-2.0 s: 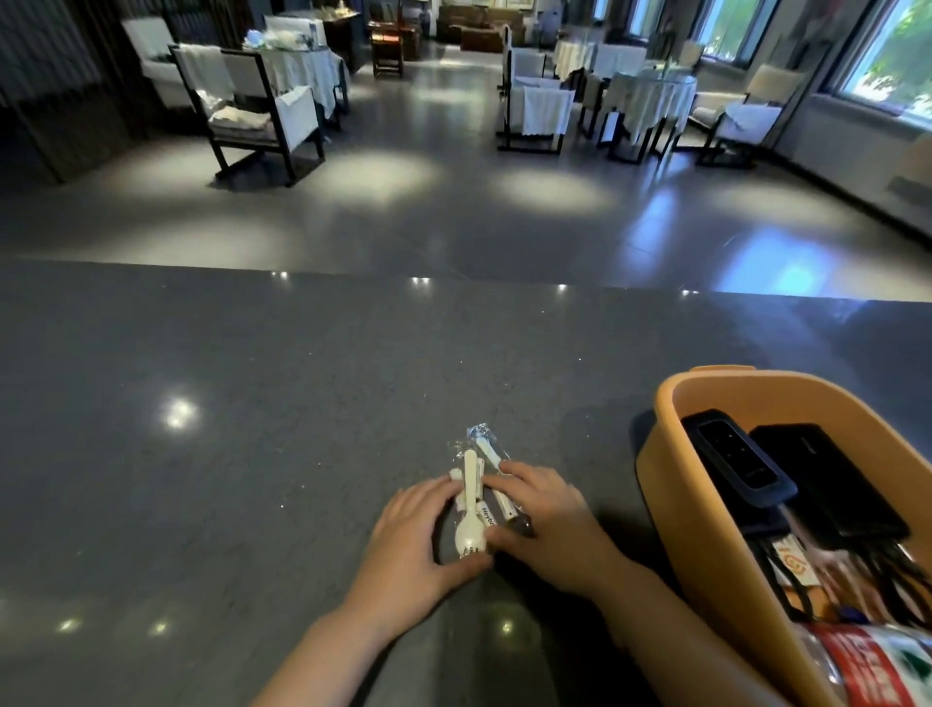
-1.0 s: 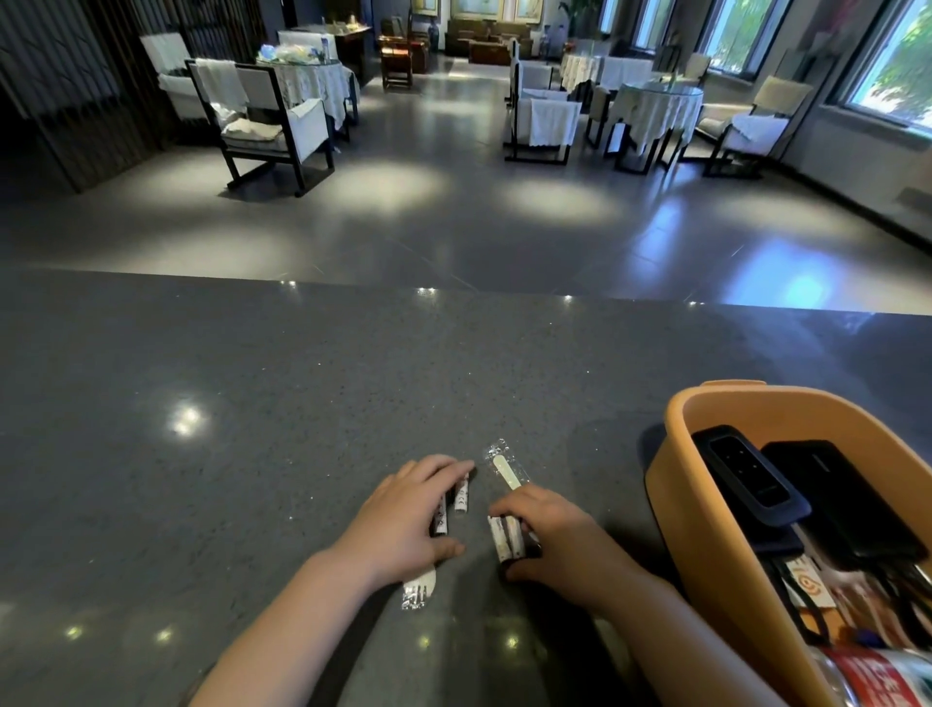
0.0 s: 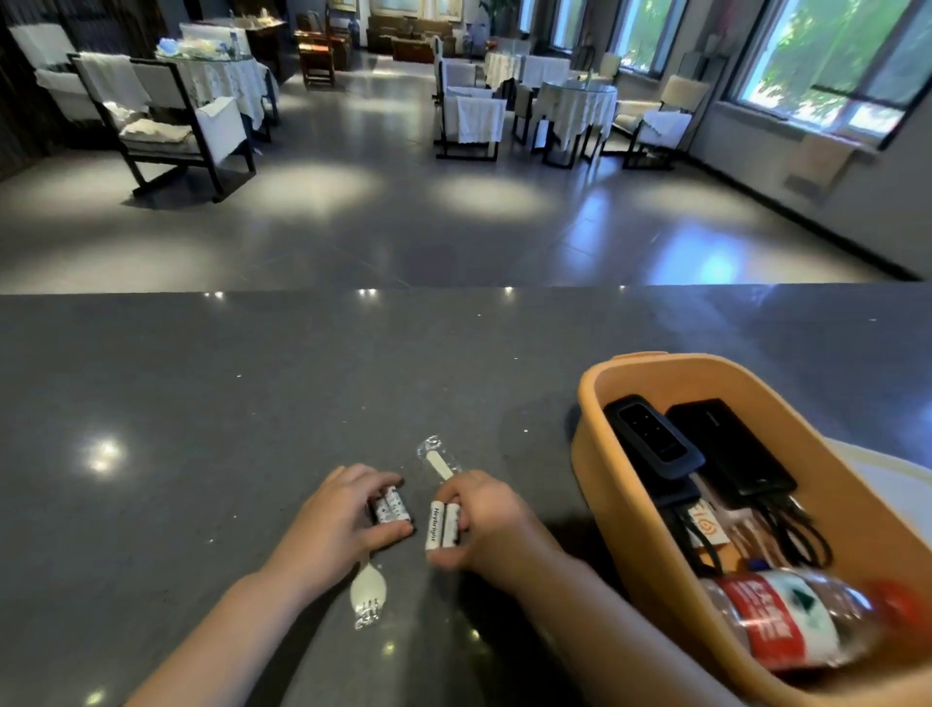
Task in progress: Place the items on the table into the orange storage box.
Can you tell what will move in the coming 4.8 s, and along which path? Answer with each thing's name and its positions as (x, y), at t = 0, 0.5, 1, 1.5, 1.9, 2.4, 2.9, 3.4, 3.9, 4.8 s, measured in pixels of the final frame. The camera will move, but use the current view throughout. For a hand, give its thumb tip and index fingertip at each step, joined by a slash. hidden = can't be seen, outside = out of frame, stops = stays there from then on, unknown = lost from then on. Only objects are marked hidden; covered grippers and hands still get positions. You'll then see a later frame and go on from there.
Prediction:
wrapped white plastic spork: (367, 566) (367, 566) (367, 566) (367, 566) (367, 566) (366, 553) (385, 534) (396, 493) (596, 443) (480, 504)
wrapped white plastic spork: (446, 469) (446, 469) (446, 469) (446, 469) (446, 469) (458, 483) (469, 485) (472, 479) (665, 470) (513, 484)
pair of white patterned batteries: (390, 507) (613, 474) (723, 504) (742, 548) (713, 572) hidden hidden hidden hidden hidden
pair of white batteries: (443, 525) (757, 487) hidden hidden hidden hidden hidden hidden hidden hidden
orange storage box: (750, 525) (750, 525) (750, 525) (750, 525) (750, 525) (750, 525) (750, 525) (750, 525) (750, 525) (715, 532)
left hand: (422, 531)/(408, 482) (663, 523)/(635, 439) (774, 543)/(744, 461) (784, 582)/(770, 515) (725, 554)/(723, 507) (381, 572)/(352, 555) (396, 555)/(370, 540) (399, 530)/(383, 519) (648, 491)/(644, 483) (669, 495)/(662, 426)
right hand: (423, 559)/(433, 504) (718, 523)/(735, 456) (718, 553)/(753, 540) (809, 483)/(809, 494) (747, 498)/(740, 496) (469, 531)/(462, 506) (463, 499)/(472, 475) (474, 506)/(488, 515) (729, 526)/(745, 538) (864, 527)/(898, 479)

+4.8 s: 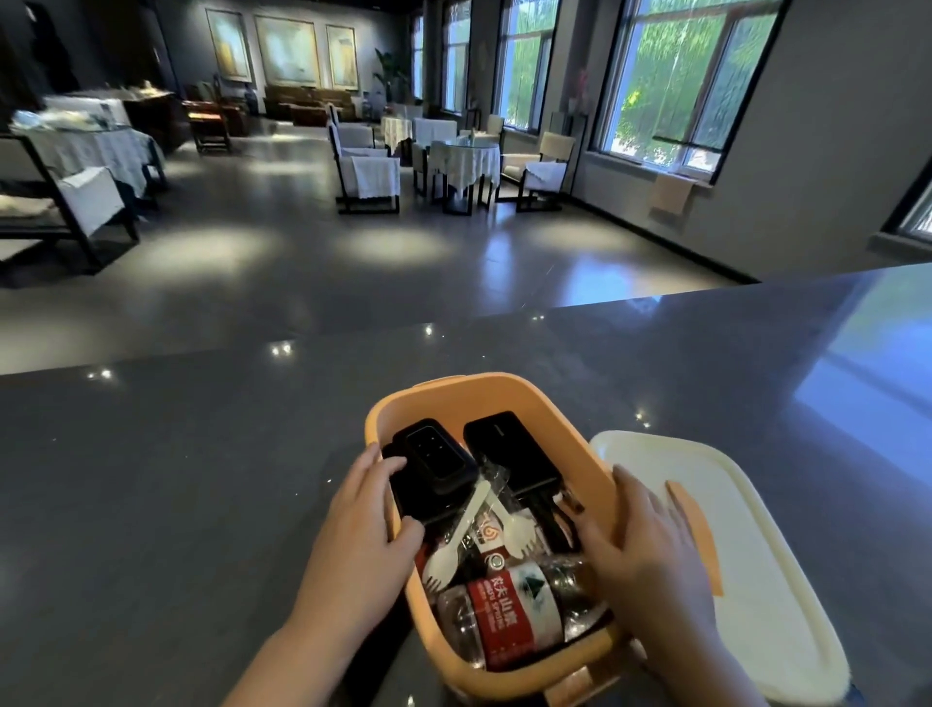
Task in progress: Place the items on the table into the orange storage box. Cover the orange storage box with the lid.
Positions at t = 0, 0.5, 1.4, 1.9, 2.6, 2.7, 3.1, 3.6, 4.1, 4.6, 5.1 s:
orange storage box: (498, 536) (382, 550) (207, 581) (237, 566) (257, 675) stops
cream lid with orange handle: (714, 551) (714, 551) (714, 551) (714, 551) (704, 547) (706, 548) (623, 465) (280, 520) (250, 536) (268, 532) (264, 533)
left hand: (416, 510)/(410, 445) (284, 546)/(308, 493) (199, 632)/(236, 631) (418, 603)/(410, 578) (480, 533)/(477, 501) (480, 531)/(476, 497) (439, 541)/(448, 505) (47, 646)/(65, 565) (233, 520)/(240, 469) (312, 506)/(311, 453) (310, 500)/(312, 454)
right hand: (582, 505)/(614, 458) (481, 509)/(497, 442) (290, 664)/(284, 579) (427, 525)/(415, 457) (693, 525)/(712, 509) (696, 525)/(711, 512) (603, 440)/(604, 408) (277, 493)/(262, 462) (272, 506)/(255, 478) (377, 496)/(450, 435) (386, 494)/(430, 441)

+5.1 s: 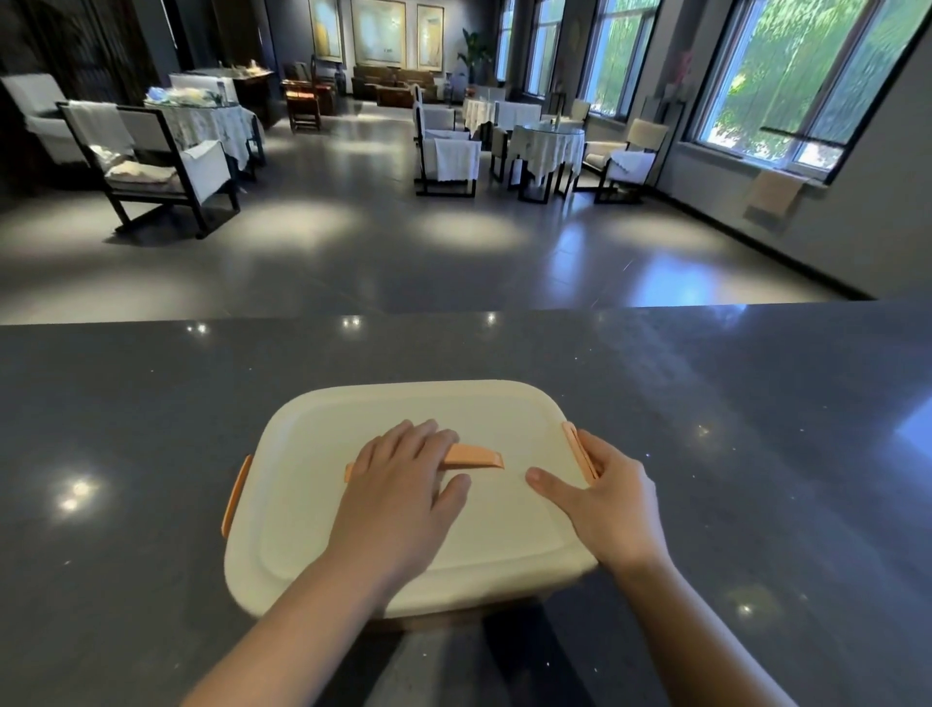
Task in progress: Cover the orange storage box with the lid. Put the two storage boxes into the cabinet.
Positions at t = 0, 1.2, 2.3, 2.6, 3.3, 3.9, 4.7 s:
orange storage box: (430, 612) (430, 612) (436, 606) (409, 627) outside hidden hidden
left hand: (466, 465)/(462, 423) (292, 492)/(264, 447) (313, 468)/(282, 442) (303, 464)/(273, 436) outside unknown
right hand: (530, 470)/(565, 426) (343, 495)/(336, 447) (544, 461)/(569, 426) (556, 476)/(579, 442) unknown

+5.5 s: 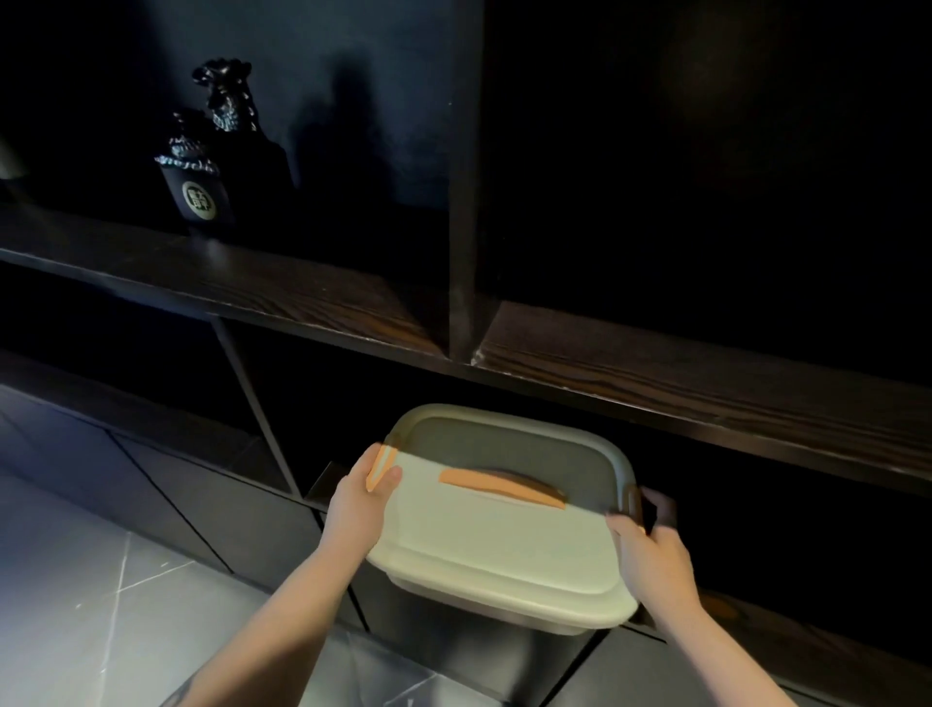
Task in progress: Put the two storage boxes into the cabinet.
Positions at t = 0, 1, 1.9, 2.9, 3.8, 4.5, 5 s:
orange storage box: (495, 601) outside outside outside outside outside outside
cream lid with orange handle: (502, 510) outside outside outside outside outside outside
left hand: (398, 468)/(380, 443) outside outside outside outside outside outside
right hand: (613, 512)/(634, 491) (302, 669)/(306, 623) (45, 509)/(64, 470) outside outside outside outside

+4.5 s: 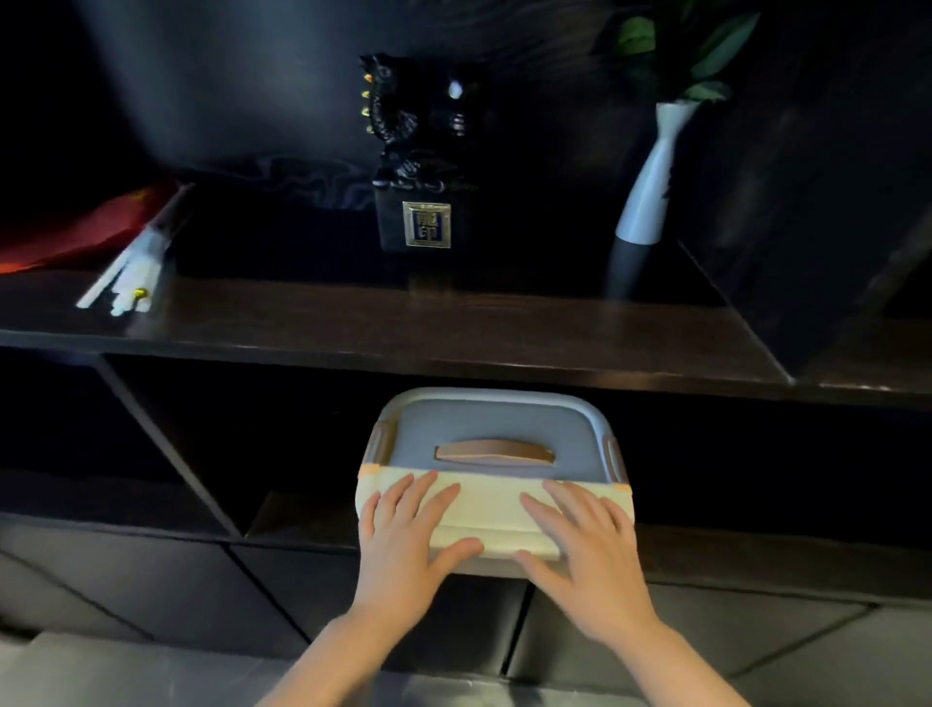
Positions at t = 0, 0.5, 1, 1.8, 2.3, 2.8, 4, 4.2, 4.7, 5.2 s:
orange storage box: (495, 561) (468, 516) stops
left hand: (476, 535)/(457, 495) (688, 598)/(705, 550) outside outside unknown
right hand: (517, 553)/(520, 507) (747, 663)/(760, 589) outside unknown

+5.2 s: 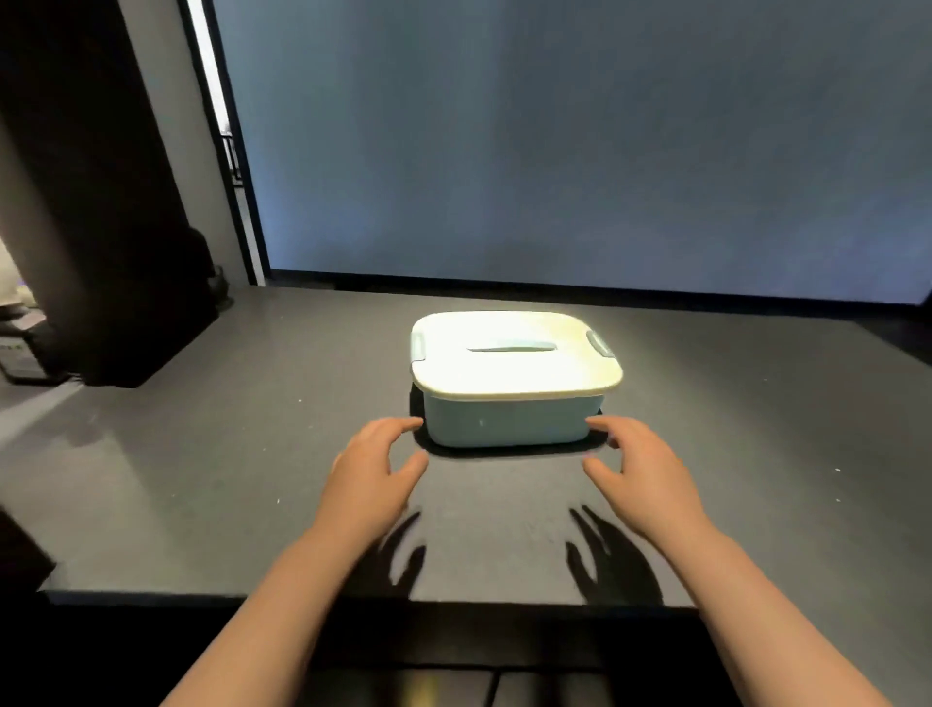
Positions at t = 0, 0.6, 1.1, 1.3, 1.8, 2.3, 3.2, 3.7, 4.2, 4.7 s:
blue storage box with cream lid: (513, 376) (509, 375) (512, 374) (508, 377) (380, 455) hidden hidden hidden hidden hidden
left hand: (423, 448)/(422, 413) (432, 354)/(420, 331) (439, 347)/(420, 329) (430, 347)/(414, 331) (249, 489)/(203, 484) unknown
right hand: (586, 452)/(586, 413) (581, 357)/(593, 339) (578, 344)/(585, 327) (576, 348)/(582, 327) (439, 385)/(435, 355) outside unknown

